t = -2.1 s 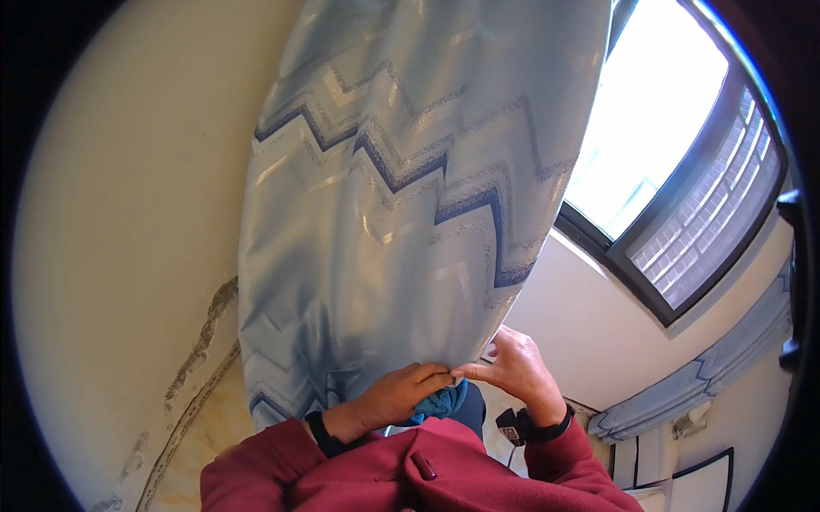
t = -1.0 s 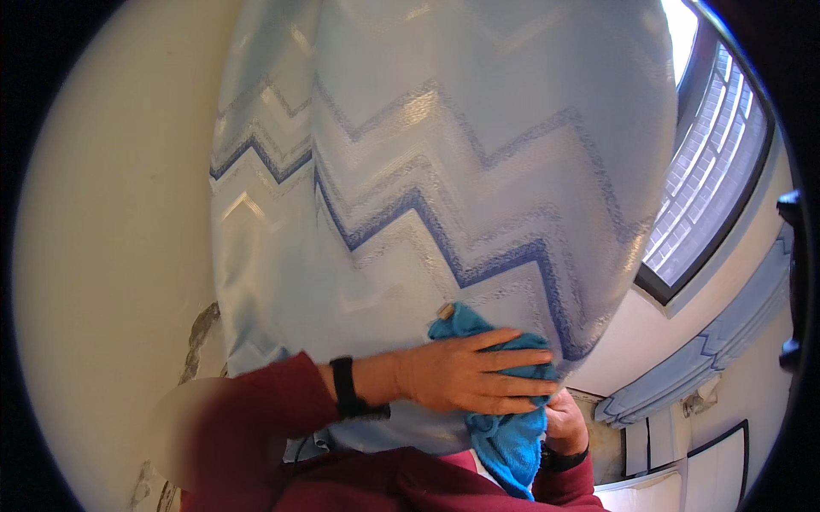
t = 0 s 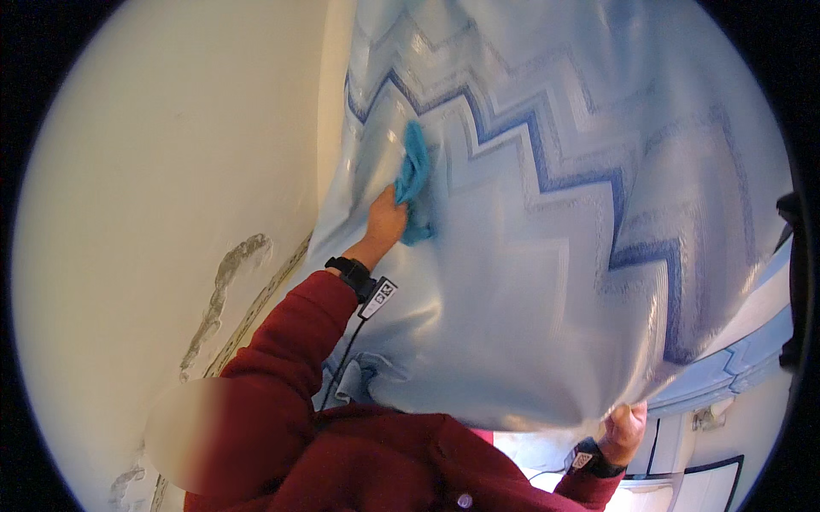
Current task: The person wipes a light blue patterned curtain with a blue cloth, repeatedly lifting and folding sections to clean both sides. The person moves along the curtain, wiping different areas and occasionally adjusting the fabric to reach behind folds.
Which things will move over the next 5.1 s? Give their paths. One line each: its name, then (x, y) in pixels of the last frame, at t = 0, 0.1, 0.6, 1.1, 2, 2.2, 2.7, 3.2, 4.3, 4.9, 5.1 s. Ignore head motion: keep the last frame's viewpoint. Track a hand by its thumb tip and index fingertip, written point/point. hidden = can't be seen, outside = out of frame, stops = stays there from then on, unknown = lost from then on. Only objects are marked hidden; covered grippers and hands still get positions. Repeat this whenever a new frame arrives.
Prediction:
blue cleaning cloth: (414, 182) (467, 179) (428, 224) (465, 341) (514, 245) (542, 307) (506, 249) (565, 246) (467, 298) (488, 196) (583, 58)
light blue zigzag curtain: (532, 211) (528, 213) (531, 235) (451, 231) (526, 248) (508, 211) (507, 136) (478, 78) (470, 95) (423, 81) (428, 94)
left hand: (414, 193)/(415, 176) (474, 204)/(466, 180) (419, 241)/(427, 225) (447, 352)/(465, 345) (482, 250)/(503, 226) (528, 312)/(546, 304) (505, 259)/(522, 236) (537, 268)/(571, 255) (481, 304)/(541, 268) (324, 149)/(336, 81) (371, 162)/(388, 103)
right hand: (622, 406)/(609, 381) (606, 386)/(597, 370) (631, 405)/(624, 374) (581, 335)/(574, 326) (618, 319)/(605, 309) (591, 315)/(577, 297) (476, 313)/(466, 303) (455, 318)/(460, 322) (438, 307)/(426, 284) (524, 211)/(508, 197) (533, 88)/(533, 64)

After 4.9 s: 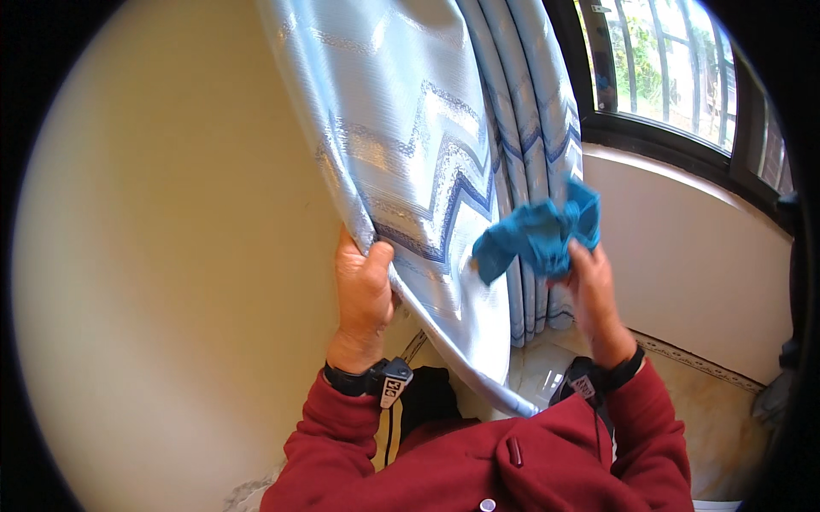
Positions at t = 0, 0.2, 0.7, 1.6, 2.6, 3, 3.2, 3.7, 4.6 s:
blue cleaning cloth: (541, 236) (511, 102) (456, 170) (460, 238) (373, 268) (415, 206) (518, 151) (437, 348) (396, 264)
light blue zigzag curtain: (436, 173) (440, 183) (417, 244) (439, 216) (436, 160) (425, 211) (413, 210) (405, 220) (403, 243)
left hand: (385, 246)/(377, 197) (417, 247)/(416, 201) (352, 253)/(376, 229) (423, 333)/(427, 312) (436, 359)/(434, 334) (410, 343)/(413, 321) (393, 335)/(406, 316) (388, 338)/(380, 317) (426, 384)/(427, 358)
right hand: (573, 240)/(563, 229) (478, 163)/(481, 134) (459, 216)/(455, 195) (450, 258)/(450, 244) (430, 312)/(421, 297) (465, 200)/(460, 196) (514, 172)/(506, 153) (445, 353)/(432, 345) (418, 318)/(402, 295)

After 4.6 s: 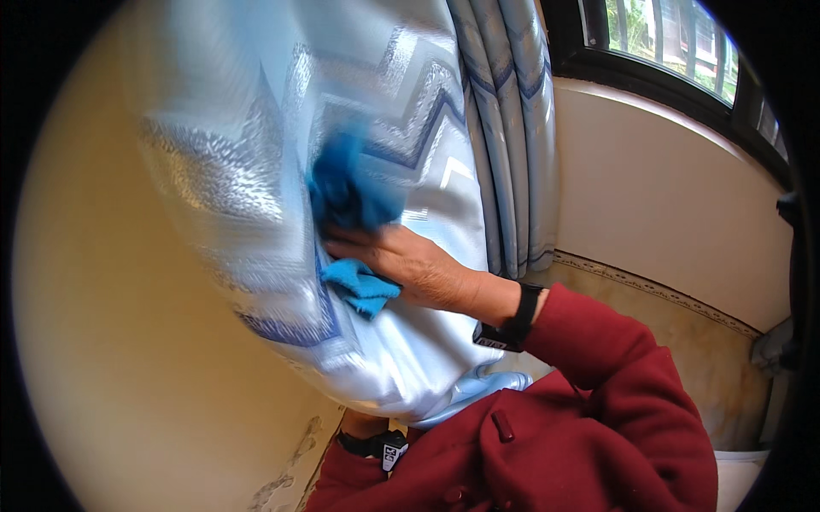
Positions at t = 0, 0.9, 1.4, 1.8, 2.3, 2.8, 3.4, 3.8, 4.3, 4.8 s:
blue cleaning cloth: (351, 215) (421, 198) (458, 214) (503, 235) (590, 282) (614, 304) (518, 392) hidden (441, 97) (433, 77)
light blue zigzag curtain: (359, 192) (307, 196) (293, 206) (383, 146) (426, 137) (443, 137) (520, 94) (536, 89) (623, 123) (657, 112)
left hand: (404, 348)/(402, 318) (344, 401)/(345, 373) (349, 418)/(352, 390) (419, 409)/(428, 380) (554, 337)/(549, 311) (551, 394)/(566, 380) (487, 340)/(477, 324) unknown
right hand: (385, 273)/(361, 250) (431, 202)/(405, 182) (350, 84)/(346, 68) (425, 323)/(413, 313) (537, 325)/(555, 279) (568, 326)/(566, 282) (662, 338)/(672, 283) (664, 412)/(664, 371) unknown

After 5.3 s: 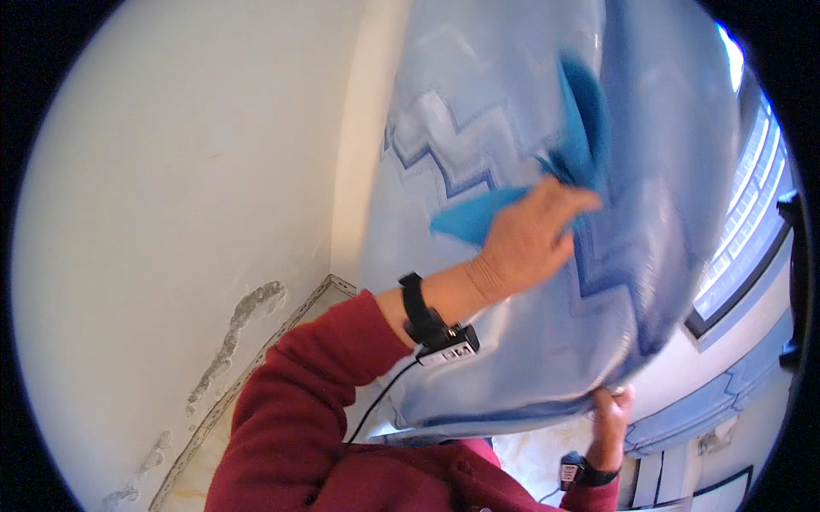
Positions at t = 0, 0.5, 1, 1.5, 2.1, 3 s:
blue cleaning cloth: (553, 164) (385, 383) (405, 394) (420, 395) (421, 385) (342, 279)
light blue zigzag curtain: (551, 230) (512, 238) (459, 171) (476, 195) (415, 210) (320, 214)
left hand: (547, 238)/(568, 212) (376, 359)/(382, 345) (383, 397)/(395, 386) (415, 410)/(394, 352) (350, 345)/(353, 331) (284, 403)/(269, 341)
right hand: (600, 394)/(605, 376) (573, 400)/(570, 389) (423, 390)/(411, 359) (424, 389)/(420, 352) (434, 387)/(428, 379) (346, 310)/(349, 295)

